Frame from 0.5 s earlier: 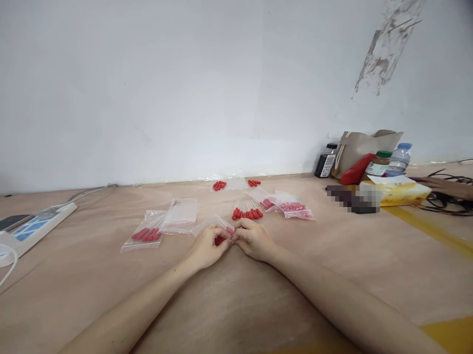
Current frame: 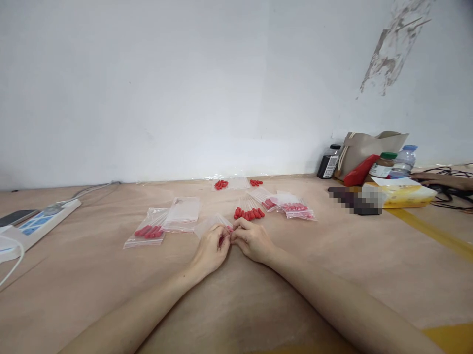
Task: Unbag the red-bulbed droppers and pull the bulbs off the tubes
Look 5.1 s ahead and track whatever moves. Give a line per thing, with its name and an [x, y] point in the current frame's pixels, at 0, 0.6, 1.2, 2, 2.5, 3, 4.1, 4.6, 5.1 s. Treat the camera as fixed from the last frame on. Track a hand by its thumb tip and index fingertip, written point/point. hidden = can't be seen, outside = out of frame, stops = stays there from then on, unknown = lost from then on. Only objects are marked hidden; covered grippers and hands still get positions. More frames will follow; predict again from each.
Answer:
clear zip bag: [217, 231] [232, 247] [228, 240] [229, 241] [231, 239] [231, 240] [227, 247] [227, 247] [230, 244]
bunch of red-bulbed droppers: hidden hidden hidden [233, 237] [240, 233] [241, 234] [226, 212] stops
left hand: [227, 235]/[229, 240] [232, 237]/[231, 244] [225, 246]/[227, 228] [227, 245]/[229, 231] [226, 246]/[229, 232] [226, 246]/[228, 232] [218, 210]/[225, 209] [223, 220]/[224, 209] [227, 250]/[232, 230]
right hand: [234, 241]/[232, 243] [241, 236]/[236, 238] [235, 254]/[232, 237] [233, 243]/[231, 240] [238, 236]/[239, 234] [248, 241]/[243, 232] [229, 218]/[225, 218] [251, 226]/[254, 228] [246, 244]/[242, 239]

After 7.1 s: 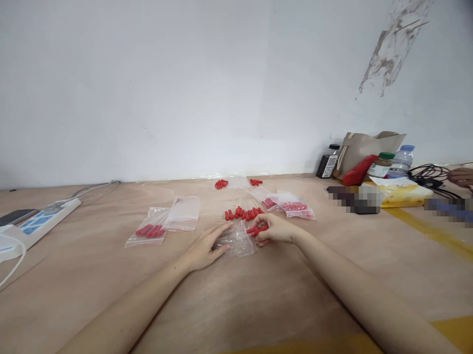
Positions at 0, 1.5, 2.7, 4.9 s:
clear zip bag: [236, 240] [229, 249] [231, 249] [185, 212]
clear zip bag: [149, 226] [149, 226] [149, 226] [209, 217]
bunch of red-bulbed droppers: [251, 231] [226, 211] [230, 212] hidden
left hand: [229, 246]/[235, 223] [230, 220]/[226, 199] [234, 251]/[240, 236] [204, 211]/[196, 206]
right hand: [255, 242]/[254, 230] [230, 209]/[225, 209] [239, 235]/[249, 241] [241, 228]/[240, 234]

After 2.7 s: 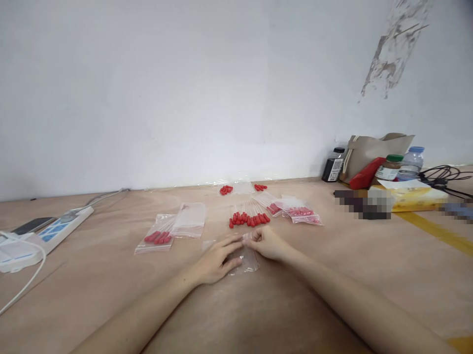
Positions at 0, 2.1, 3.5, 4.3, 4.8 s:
clear zip bag: [238, 256] [192, 221] stops
clear zip bag: [157, 233] [215, 224] [241, 268] [245, 270] [246, 269]
left hand: [241, 259]/[247, 243] [211, 217]/[203, 213] [250, 246]/[262, 242] [256, 249]/[259, 254] [258, 251]/[262, 256]
right hand: [245, 242]/[256, 247] [247, 234]/[246, 240] [255, 256]/[265, 239] [260, 256]/[265, 241] [262, 260]/[264, 242]

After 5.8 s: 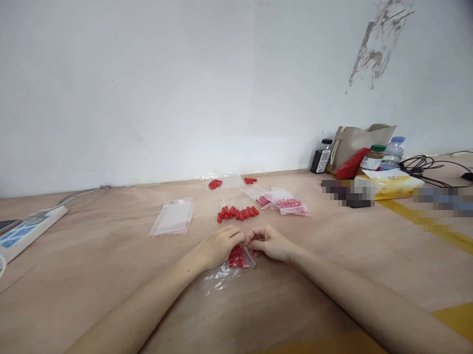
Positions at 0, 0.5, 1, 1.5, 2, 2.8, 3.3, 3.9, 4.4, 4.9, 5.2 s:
clear zip bag: [231, 264] [225, 265] [221, 269] [218, 263] [222, 257] [228, 255] [230, 258] [232, 256] stops
bunch of red-bulbed droppers: hidden hidden hidden hidden hidden hidden [241, 249] [243, 245] [261, 207] [243, 203] [241, 206]
left hand: [237, 241]/[240, 247] [240, 243]/[240, 247] [241, 247]/[234, 253] [234, 239]/[238, 241] [210, 268]/[214, 244] [221, 258]/[223, 244] stops
right hand: [247, 247]/[246, 244] [250, 245]/[243, 250] [249, 250]/[247, 255] [249, 246]/[240, 250] [242, 250]/[233, 248] [241, 257]/[240, 247] [250, 264]/[242, 251] [251, 255]/[244, 246] [268, 202]/[266, 200] [242, 203]/[238, 203] [240, 207]/[239, 208]

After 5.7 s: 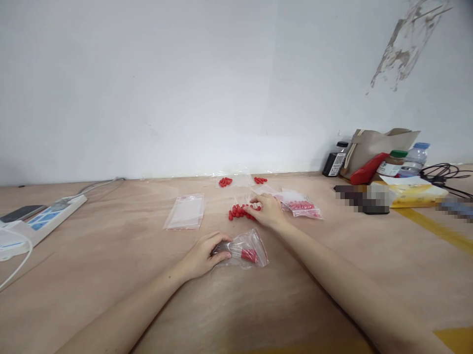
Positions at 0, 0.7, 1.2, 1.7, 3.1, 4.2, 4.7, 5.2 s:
clear zip bag: [243, 251] [244, 248] [241, 248] [244, 248] [204, 214] [188, 211] [185, 213] [185, 213]
clear zip bag: [300, 203] [300, 203] [300, 203] [300, 203] [300, 203] [300, 203] [301, 199] [251, 251]
bunch of red-bulbed droppers: [245, 254] [245, 252] [249, 247] [262, 236] [254, 207] [255, 207] hidden hidden
left hand: [231, 254]/[234, 244] [230, 251]/[232, 240] [230, 251]/[234, 238] [236, 270]/[247, 243] [200, 215]/[192, 213] [190, 218]/[192, 214] [189, 216]/[189, 214] [231, 238]/[236, 226]
right hand: [249, 206]/[252, 204] [260, 253]/[256, 246] [257, 252]/[258, 248] [268, 236]/[269, 231] [250, 210]/[252, 206] [278, 207]/[276, 198] [311, 193]/[312, 196] [260, 224]/[263, 229]

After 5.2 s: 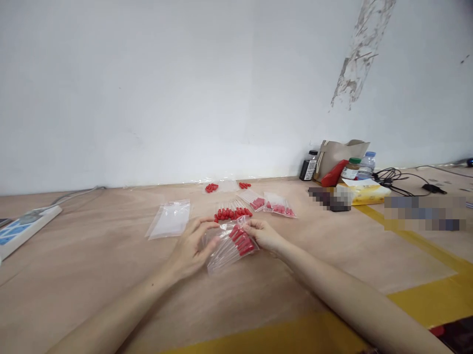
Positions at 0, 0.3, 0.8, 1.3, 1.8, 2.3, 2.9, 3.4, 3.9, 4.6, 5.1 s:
clear zip bag: [231, 246] [225, 255] [225, 259] [226, 258] [220, 263] [222, 262] [234, 250] [231, 251] [231, 249] [232, 251] [237, 250]
bunch of red-bulbed droppers: hidden hidden hidden hidden hidden hidden hidden hidden [234, 246] [243, 248] [253, 233]
left hand: [216, 238]/[220, 227] [230, 248]/[237, 237] [235, 241]/[246, 239] [235, 240]/[237, 246] [234, 245]/[238, 244] [235, 245]/[231, 250] [233, 261]/[236, 232] [223, 272]/[227, 240] [223, 270]/[227, 241] [222, 266]/[228, 249] [224, 263]/[228, 251]
right hand: [242, 224]/[245, 229] [235, 243]/[235, 239] [235, 247]/[238, 230] [240, 243]/[239, 229] [234, 245]/[239, 250] [238, 243]/[240, 246] [247, 241]/[240, 243] [241, 249]/[235, 244] [238, 245]/[235, 236] [240, 257]/[235, 252] [257, 235]/[255, 231]

